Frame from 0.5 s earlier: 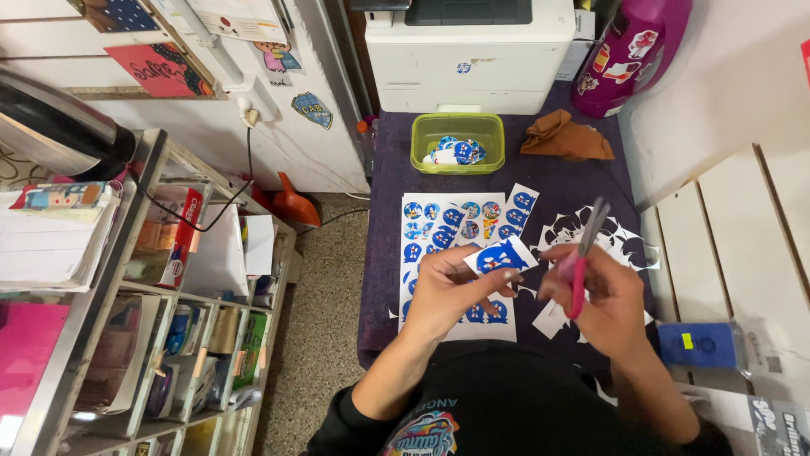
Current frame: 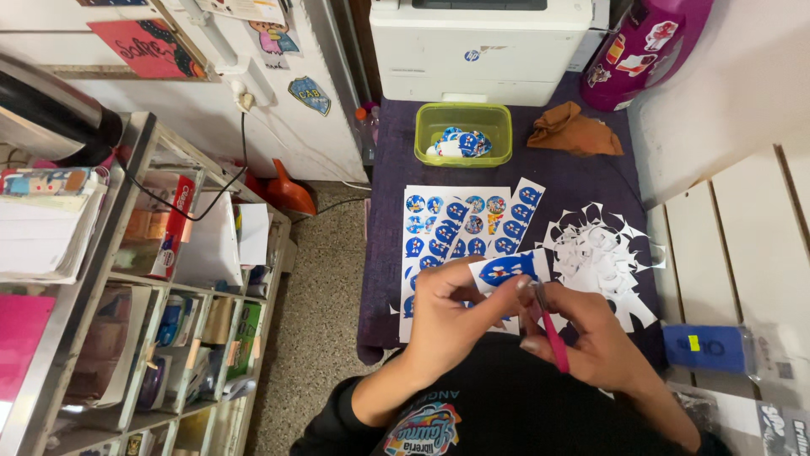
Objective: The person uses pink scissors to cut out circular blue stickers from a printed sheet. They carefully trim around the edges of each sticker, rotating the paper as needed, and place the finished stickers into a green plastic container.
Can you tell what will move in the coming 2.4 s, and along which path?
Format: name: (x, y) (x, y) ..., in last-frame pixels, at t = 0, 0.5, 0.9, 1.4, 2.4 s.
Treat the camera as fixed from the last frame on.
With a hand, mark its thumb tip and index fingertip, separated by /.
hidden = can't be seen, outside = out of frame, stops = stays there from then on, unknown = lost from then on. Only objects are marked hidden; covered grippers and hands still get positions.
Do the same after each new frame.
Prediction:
pink-handled scissors: (547, 319) (551, 317) (553, 316) (552, 311) (548, 301)
right hand: (522, 341)/(531, 327) (532, 344)/(523, 326) (533, 342)/(525, 314) (532, 336)/(522, 308) (529, 330)/(533, 321)

